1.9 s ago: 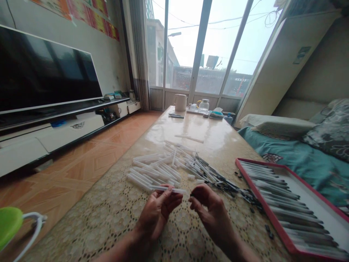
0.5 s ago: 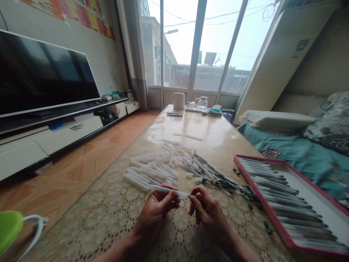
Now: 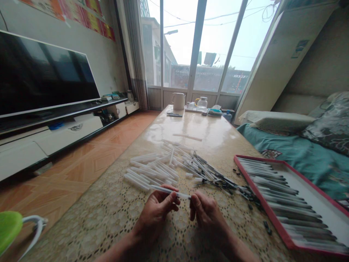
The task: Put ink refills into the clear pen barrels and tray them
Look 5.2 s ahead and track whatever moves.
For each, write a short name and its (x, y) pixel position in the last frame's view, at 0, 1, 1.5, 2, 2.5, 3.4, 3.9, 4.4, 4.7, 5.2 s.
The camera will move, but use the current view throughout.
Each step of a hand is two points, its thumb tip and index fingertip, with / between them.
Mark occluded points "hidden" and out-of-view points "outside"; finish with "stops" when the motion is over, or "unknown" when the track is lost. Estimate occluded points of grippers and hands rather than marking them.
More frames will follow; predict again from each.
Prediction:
clear pen barrel: (170, 192) (170, 192) (185, 183) (206, 170) (189, 186) (182, 197) (182, 203) (190, 182) (262, 169) (274, 177)
clear pen cap: hidden hidden hidden hidden (168, 184) (169, 194) (171, 198) hidden hidden hidden
left hand: (177, 194)/(177, 192) (179, 194)/(178, 192) (186, 202)/(183, 190) (190, 176)/(195, 179) (173, 184)/(172, 186) (173, 192)/(173, 195) (175, 197)/(175, 199) (172, 189)/(172, 180) (175, 190)/(175, 187) (175, 190)/(176, 188)
right hand: (192, 196)/(191, 211) (191, 197)/(191, 206) (197, 192)/(194, 195) (213, 180)/(210, 184) (206, 192)/(203, 192) (192, 203)/(193, 206) (189, 209)/(191, 220) (204, 194)/(201, 197) (264, 170)/(260, 169) (289, 178)/(283, 179)

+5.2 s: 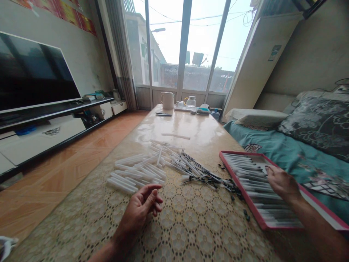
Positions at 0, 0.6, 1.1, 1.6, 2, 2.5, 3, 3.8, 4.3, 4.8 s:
clear pen barrel: hidden hidden hidden (153, 195) (154, 192) (141, 187) (141, 186) (148, 188) (151, 191) (153, 192)
black ink refill: hidden hidden hidden hidden hidden (182, 178) (176, 186) hidden hidden hidden
small black pen plug: hidden hidden hidden hidden hidden hidden hidden hidden (184, 185) (175, 192)
left hand: (160, 191)/(161, 188) (155, 189)/(157, 188) (150, 186)/(152, 187) (158, 192)/(162, 189) (153, 189)/(156, 189) (143, 187)/(143, 184) (141, 187)/(140, 186) (149, 188)/(150, 187) (155, 190)/(156, 189) (157, 190)/(158, 190)
right hand: (265, 169)/(260, 170) (233, 166)/(232, 161) (198, 170)/(199, 172) (174, 193)/(173, 196) (206, 177)/(200, 179) (194, 183)/(192, 186) (190, 191)/(187, 193) (192, 181)/(189, 179) (185, 185)/(184, 184) (176, 197)/(175, 197)

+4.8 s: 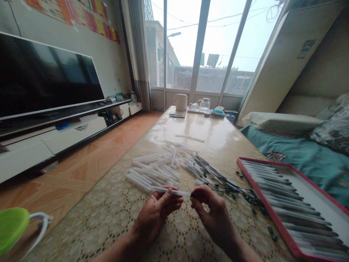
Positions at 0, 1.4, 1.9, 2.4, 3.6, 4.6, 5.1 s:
clear pen barrel: (170, 191) (171, 193) (172, 194) (172, 194) (195, 178) (199, 177) (185, 194)
left hand: (174, 190)/(175, 190) (176, 192)/(179, 194) (177, 193)/(179, 194) (177, 193)/(179, 194) (189, 209)/(189, 203) (183, 185)/(185, 181) (169, 187)/(168, 187)
right hand: (193, 200)/(192, 200) (192, 200)/(192, 205) (194, 199)/(194, 211) (193, 201)/(192, 205) (205, 191)/(203, 194) (209, 188)/(208, 193) (201, 206)/(202, 210)

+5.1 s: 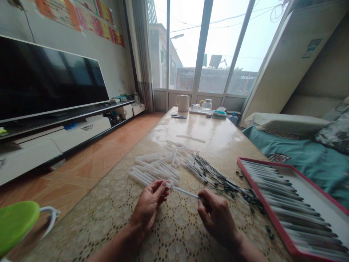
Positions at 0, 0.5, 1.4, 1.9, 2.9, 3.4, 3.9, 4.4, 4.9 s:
clear pen barrel: (184, 191) (184, 191) (184, 198) (201, 177) hidden hidden hidden hidden hidden
clear pen cap: (167, 185) (167, 186) (174, 193) hidden hidden hidden hidden hidden hidden
pile of clear pen barrels: (155, 169) (155, 169) (155, 169) (155, 169) (155, 169) (155, 169) (155, 169) (156, 176) (160, 177)
left hand: (168, 184)/(168, 184) (171, 186)/(171, 187) (178, 194)/(177, 193) (177, 187)/(177, 180) (176, 186)/(176, 186) (157, 177)/(155, 175) (149, 175)/(148, 170) (152, 173)/(147, 166) (153, 176)/(149, 167)
right hand: (200, 202)/(200, 207) (201, 203)/(199, 205) (192, 204)/(194, 215) (212, 186)/(210, 191) (272, 188)/(269, 183) (200, 170)/(197, 169) (161, 153)/(161, 149) (171, 169)/(171, 170) (174, 144)/(175, 140)

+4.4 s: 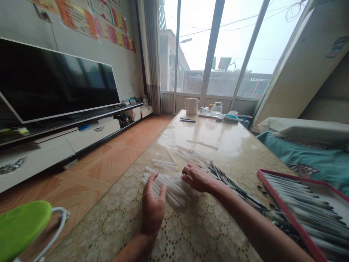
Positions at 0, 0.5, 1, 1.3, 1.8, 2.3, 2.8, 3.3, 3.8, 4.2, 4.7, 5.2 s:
pile of clear pen barrels: (170, 186) (175, 190) (175, 191) (182, 184) (175, 189) (177, 191) (175, 199) (183, 201) (183, 202) (188, 198) (194, 192) (186, 190)
pile of black ink refills: (228, 180) (228, 180) (228, 180) (228, 180) (228, 180) (228, 180) (228, 180) (237, 198) (245, 213) (250, 207) stops
left hand: (164, 183)/(159, 173) (165, 185)/(161, 175) (168, 187)/(163, 175) (190, 197)/(189, 178) (163, 163)/(165, 159) (174, 175)/(176, 173) (172, 180)/(172, 179) (175, 197)/(179, 180) (176, 231)/(181, 200) (184, 215)/(183, 187) (199, 199)/(193, 176) (203, 238)/(213, 222)
right hand: (184, 178)/(184, 179) (185, 149)/(186, 145) unknown

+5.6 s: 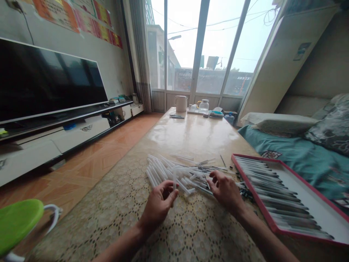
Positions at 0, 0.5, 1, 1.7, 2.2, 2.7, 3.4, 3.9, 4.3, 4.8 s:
clear pen barrel: (174, 178) (169, 186) (162, 183) (171, 187) (167, 181) (174, 186) (175, 186) (176, 187) stops
black ink refill: hidden (208, 177) (197, 189) (191, 191) hidden hidden hidden hidden hidden hidden
left hand: (179, 190)/(179, 188) (171, 182)/(170, 185) (162, 183)/(161, 181) (173, 186)/(172, 185) (166, 182)/(169, 180) (177, 185)/(175, 184) (180, 185)/(177, 185) (181, 185)/(179, 185) (183, 188)/(181, 188) (183, 186)/(181, 187)
right hand: (208, 179)/(210, 181) (217, 181)/(214, 181) (212, 192)/(209, 195) (202, 196)/(197, 195) (216, 188)/(213, 189) (218, 188)/(218, 190) (198, 191)/(199, 190) (196, 192)/(196, 192) (199, 190)/(199, 204) (197, 193)/(198, 198)

